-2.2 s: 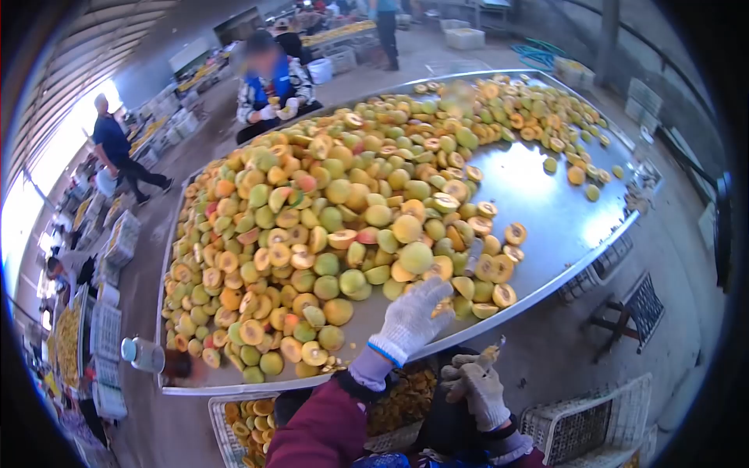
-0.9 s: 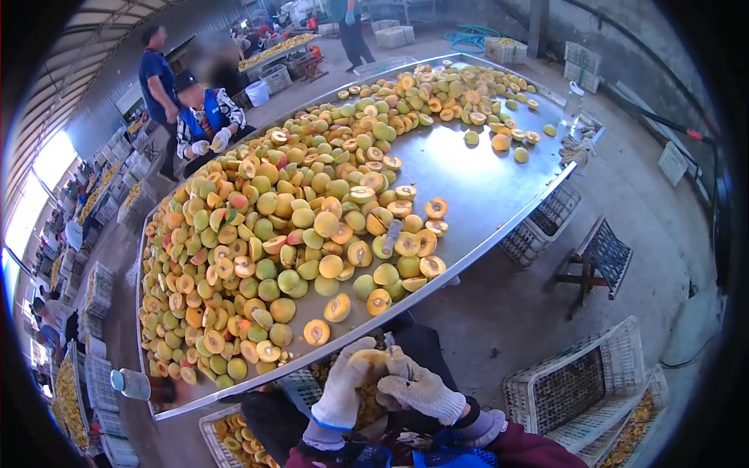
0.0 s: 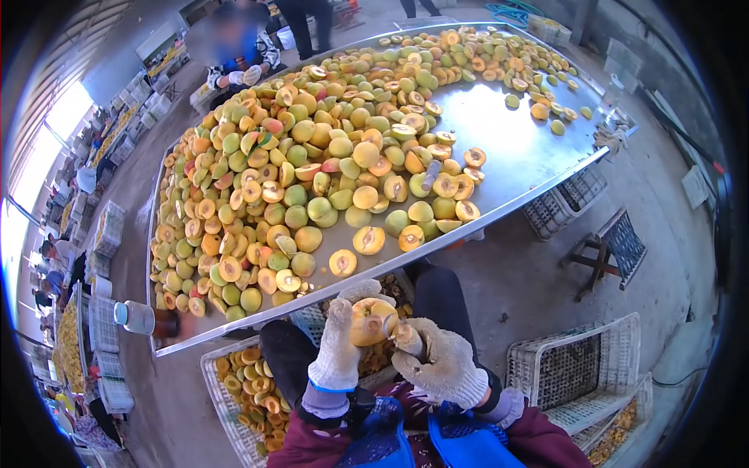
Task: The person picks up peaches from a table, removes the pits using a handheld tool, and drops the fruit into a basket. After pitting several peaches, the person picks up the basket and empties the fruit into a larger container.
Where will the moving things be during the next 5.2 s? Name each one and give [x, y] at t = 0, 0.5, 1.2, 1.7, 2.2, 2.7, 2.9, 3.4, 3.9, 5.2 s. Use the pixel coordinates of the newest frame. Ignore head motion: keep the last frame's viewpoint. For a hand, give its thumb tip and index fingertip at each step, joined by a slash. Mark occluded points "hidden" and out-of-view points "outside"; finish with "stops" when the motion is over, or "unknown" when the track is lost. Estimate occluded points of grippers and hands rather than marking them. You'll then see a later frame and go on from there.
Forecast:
metal pitting tool: [404, 335] [359, 345] [335, 343] [343, 342] [348, 362] [338, 367] [325, 363] [330, 345] [360, 327] [349, 358]
yellow peach half: [371, 321] [349, 330] [320, 333] [317, 329] [322, 336] [339, 337] [324, 339] hidden hidden hidden
yellow peach half: [343, 263] [343, 263] [343, 263] [343, 263] [343, 263] [343, 263] [343, 263] [343, 263] [344, 256] [316, 338]
left hand: [320, 302]/[374, 294] [313, 303]/[356, 307] [288, 307]/[335, 316] [297, 331]/[315, 295] [332, 324]/[328, 301] [333, 329]/[346, 309] [292, 318]/[337, 310] [249, 336]/[241, 327] [351, 266]/[341, 252] [330, 316]/[339, 303]
right hand: [394, 357]/[404, 321] [350, 364]/[358, 334] [331, 362]/[351, 346] [329, 363]/[345, 359] [333, 386]/[344, 394] [342, 392]/[346, 407] [327, 397]/[330, 407] [329, 372]/[339, 380] [345, 351]/[352, 343] [333, 383]/[346, 392]

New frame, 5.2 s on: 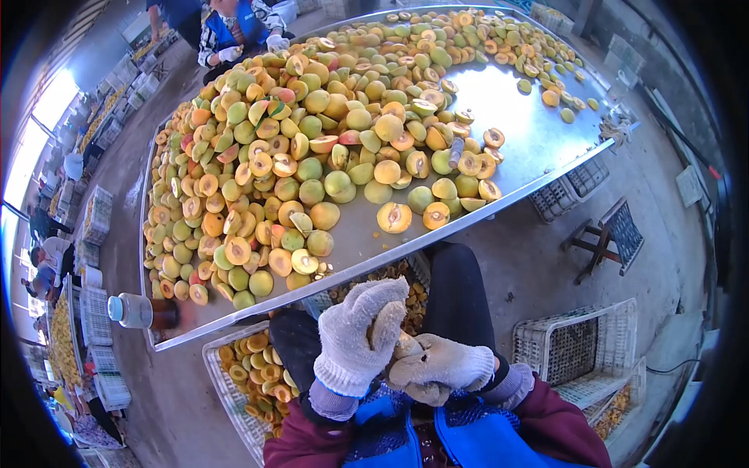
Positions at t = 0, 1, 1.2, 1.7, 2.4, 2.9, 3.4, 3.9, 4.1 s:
metal pitting tool: [405, 345] [374, 348] [371, 348] [373, 348] [381, 339] [400, 312] [401, 312] [398, 290] [390, 305]
yellow peach half: [377, 328] [364, 330] [362, 331] [356, 327] [249, 354] hidden hidden hidden hidden
yellow peach half: [394, 218] [394, 218] [394, 218] [394, 218] [394, 218] [394, 218] [381, 255] [369, 296] [362, 303]
left hand: [393, 301]/[398, 286] [340, 298]/[371, 291] [344, 300]/[373, 295] [338, 312]/[361, 291] [242, 343]/[240, 336] [391, 213]/[366, 205] [381, 254]/[372, 227] [372, 296]/[367, 278] [365, 299]/[359, 281]
right hand: [391, 374]/[402, 382] [381, 386]/[378, 388] [377, 386]/[377, 389] [383, 385]/[380, 388] [385, 371]/[392, 374] [398, 344]/[404, 350] [390, 333]/[394, 326] [381, 299]/[388, 279] [376, 304]/[383, 286]

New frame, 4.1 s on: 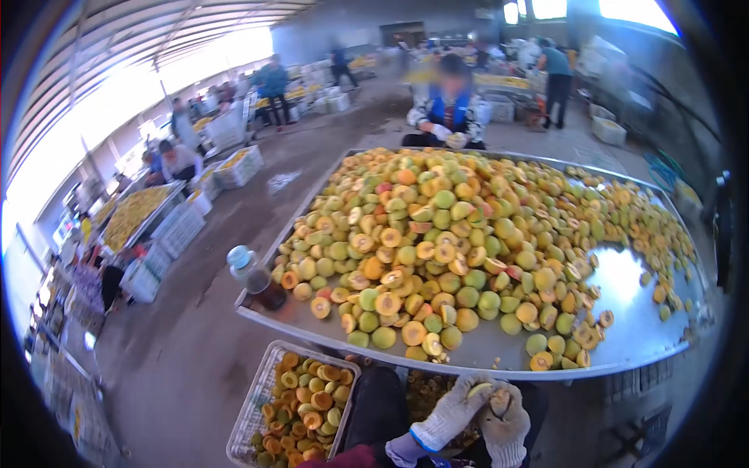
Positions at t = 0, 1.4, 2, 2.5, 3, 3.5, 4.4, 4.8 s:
metal pitting tool: [500, 402] [485, 423] [486, 428] [481, 433] [478, 431] [465, 426] [519, 412] [509, 414]
yellow peach half: [480, 393] [487, 409] [498, 408] [481, 408] [486, 418] hidden hidden hidden
left hand: [485, 392]/[487, 378] [500, 386]/[500, 380] [510, 394]/[511, 389] [497, 414]/[499, 384] [477, 392]/[497, 395] [331, 383]/[325, 377] [526, 360]/[538, 347] [504, 345]/[502, 334]
right hand: [490, 398]/[504, 388] [465, 435]/[459, 442] [473, 444]/[466, 448] [460, 448]/[459, 456] [472, 457]/[458, 463] [456, 447]/[459, 449] [508, 428]/[508, 433] [502, 427]/[499, 431]

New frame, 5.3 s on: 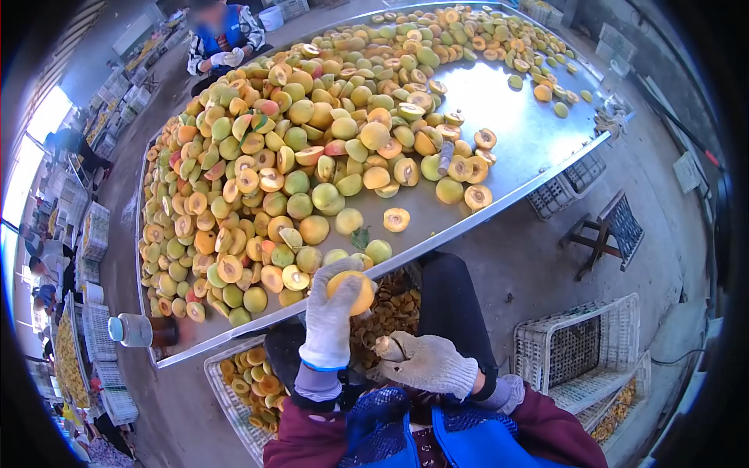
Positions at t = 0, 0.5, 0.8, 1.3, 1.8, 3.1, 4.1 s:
metal pitting tool: [389, 347] [388, 346] [393, 355] [394, 358] [396, 363] [405, 361] [396, 387]
yellow peach half: [350, 292] [369, 332] [382, 344] [376, 350] [385, 353] [381, 350] [377, 365]
left hand: [356, 280]/[355, 267] [331, 316]/[369, 297] [350, 353]/[373, 308] [340, 340]/[374, 309] [363, 324]/[386, 310] [388, 364]/[370, 310] [402, 353]/[404, 341]
right hand: [383, 368]/[393, 350] [377, 370]/[393, 347] [381, 379]/[391, 359] [382, 383]/[391, 365] [382, 397]/[381, 396] [388, 392]/[385, 386] [388, 417]/[395, 420]

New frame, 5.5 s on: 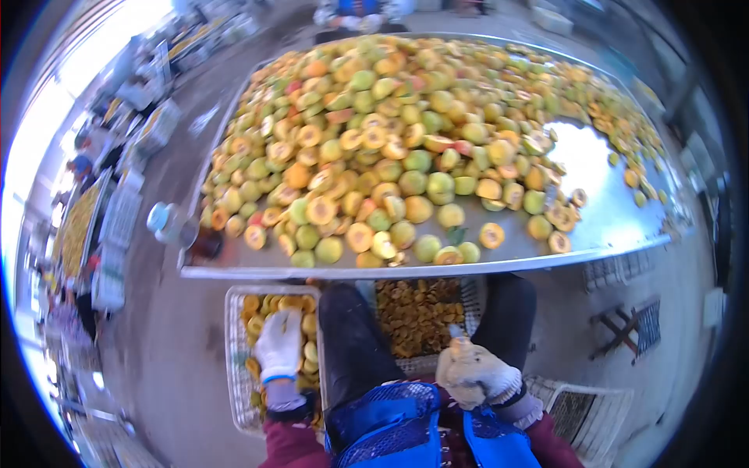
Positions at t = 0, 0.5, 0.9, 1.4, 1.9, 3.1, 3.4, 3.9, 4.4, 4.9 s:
metal pitting tool: [458, 340] [472, 324] [479, 315] [473, 309] [481, 330] [493, 351] [477, 351] [452, 373] [460, 335] [490, 324]
yellow-green peach half: [451, 216] [454, 220] [457, 222] [465, 282] [496, 301] [496, 331] [497, 333] [467, 322] hidden hidden
left hand: [303, 320]/[297, 312] [469, 228]/[470, 207] [462, 228]/[459, 206] [449, 247]/[473, 248] [490, 307]/[499, 276] [520, 318]/[524, 305] [490, 307]/[498, 324] [461, 285]/[485, 298] [387, 273]/[382, 259] [499, 231]/[489, 221]
right hand: [447, 375]/[449, 384] [458, 347]/[452, 340] [469, 332]/[462, 324] [455, 329]/[469, 316] [460, 351]/[458, 351] [474, 378]/[470, 386] [466, 380]/[458, 383] [455, 407]/[446, 410] [449, 362]/[457, 374] [475, 343]/[480, 351]

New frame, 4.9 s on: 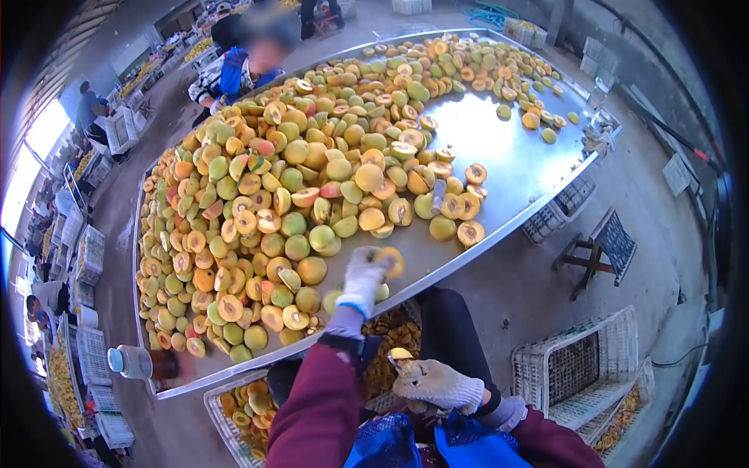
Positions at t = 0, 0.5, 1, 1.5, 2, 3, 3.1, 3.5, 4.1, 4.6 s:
metal pitting tool: [404, 365] [381, 380] [392, 385] [377, 387] [384, 405] [394, 395] [389, 396] [400, 407] [400, 415] [390, 415]
small yellow peach half: [389, 262] [329, 336] [383, 359] [357, 379] [376, 392] [372, 379] [378, 381] [386, 386] [386, 403] [377, 404]
left hand: [391, 261]/[380, 252] [334, 330]/[332, 312] [382, 347]/[375, 331] [327, 359]/[357, 343] [362, 371]/[384, 369] [384, 365]/[392, 350] [378, 369]/[388, 353] [389, 365]/[398, 358] [394, 390]/[399, 373] [379, 393]/[393, 373]
right hand: [394, 389]/[405, 393] [375, 396]/[385, 384] [365, 405]/[385, 391] [368, 409]/[379, 397] [373, 433]/[385, 437] [378, 419]/[387, 421] [375, 421]/[384, 423] [385, 439]/[392, 441] [396, 451]/[390, 450] [393, 444]/[392, 449]

